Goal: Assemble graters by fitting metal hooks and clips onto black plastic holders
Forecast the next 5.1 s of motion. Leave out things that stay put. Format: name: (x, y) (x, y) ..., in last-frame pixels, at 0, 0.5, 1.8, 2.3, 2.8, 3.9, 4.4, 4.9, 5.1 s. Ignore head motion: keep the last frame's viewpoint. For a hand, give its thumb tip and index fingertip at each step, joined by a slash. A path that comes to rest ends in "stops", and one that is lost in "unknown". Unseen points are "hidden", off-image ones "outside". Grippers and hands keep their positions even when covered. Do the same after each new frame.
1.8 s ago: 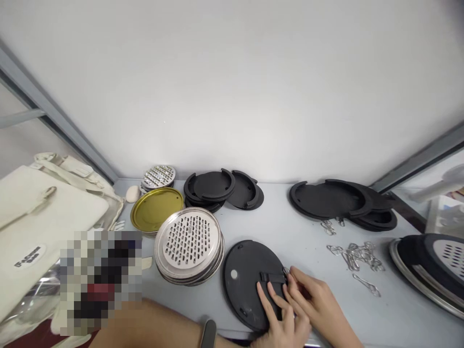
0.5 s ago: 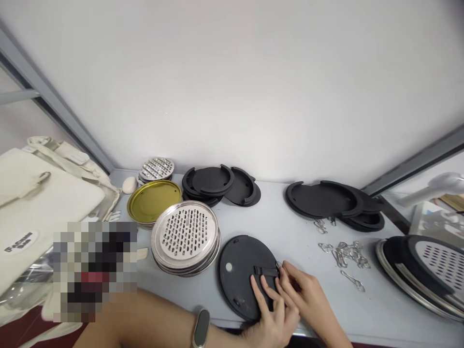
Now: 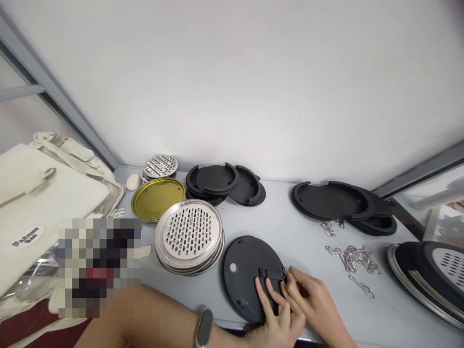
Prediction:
left hand: (286, 319)/(291, 292) (281, 314)/(279, 287) (290, 304)/(298, 297) (282, 302)/(289, 295) (287, 306)/(291, 292) (287, 312)/(294, 291) (292, 310)/(294, 291) (294, 313)/(296, 292) (296, 313)/(295, 292)

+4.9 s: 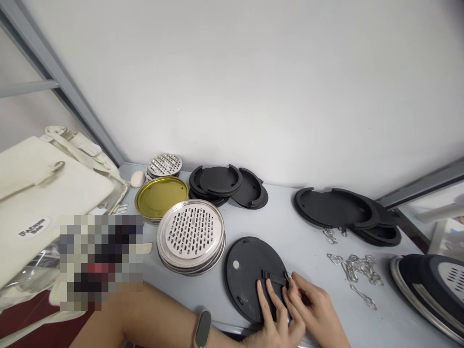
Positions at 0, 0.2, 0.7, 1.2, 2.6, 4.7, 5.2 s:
left hand: (293, 319)/(296, 297) (295, 319)/(296, 298) (294, 319)/(296, 297) (296, 324)/(297, 299) outside unknown

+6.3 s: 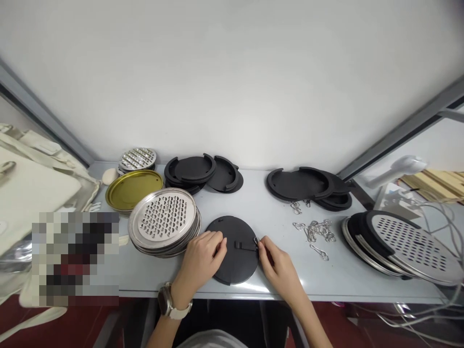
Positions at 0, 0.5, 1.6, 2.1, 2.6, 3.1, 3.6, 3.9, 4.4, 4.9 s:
left hand: (222, 240)/(215, 252) (223, 239)/(217, 253) (223, 241)/(218, 253) (223, 240)/(218, 253) (223, 239)/(217, 251) (223, 239)/(217, 251) (223, 240)/(216, 251) (223, 240)/(217, 252) (226, 249)/(219, 257) (245, 293)/(229, 269)
right hand: (258, 245)/(265, 258) (261, 250)/(272, 264) (261, 252)/(271, 264) (261, 250)/(272, 263) (260, 249)/(273, 261) (260, 251)/(274, 264) (259, 251)/(273, 264) (260, 252)/(274, 265) (258, 251)/(270, 263) (257, 250)/(270, 263)

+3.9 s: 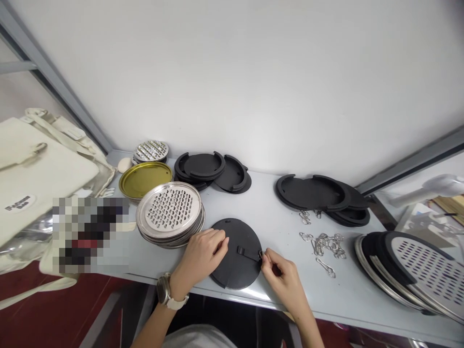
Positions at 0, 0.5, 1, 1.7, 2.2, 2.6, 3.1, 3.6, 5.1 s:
left hand: (225, 239)/(218, 251) (227, 248)/(219, 256) (242, 296)/(228, 269) (237, 279)/(228, 264) stops

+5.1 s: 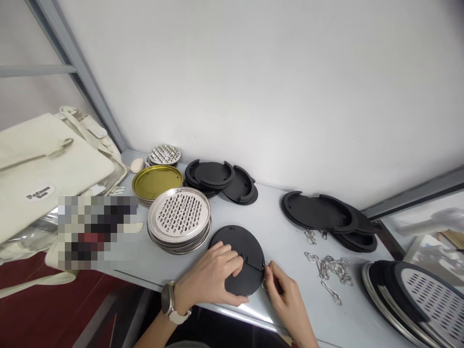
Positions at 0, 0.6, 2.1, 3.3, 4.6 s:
left hand: (245, 300)/(232, 277) (244, 297)/(233, 277) (227, 317)/(238, 303) stops
right hand: (264, 270)/(273, 287) (265, 272)/(276, 289) (264, 268)/(265, 278) (265, 271)/(270, 287) (263, 273)/(271, 289)

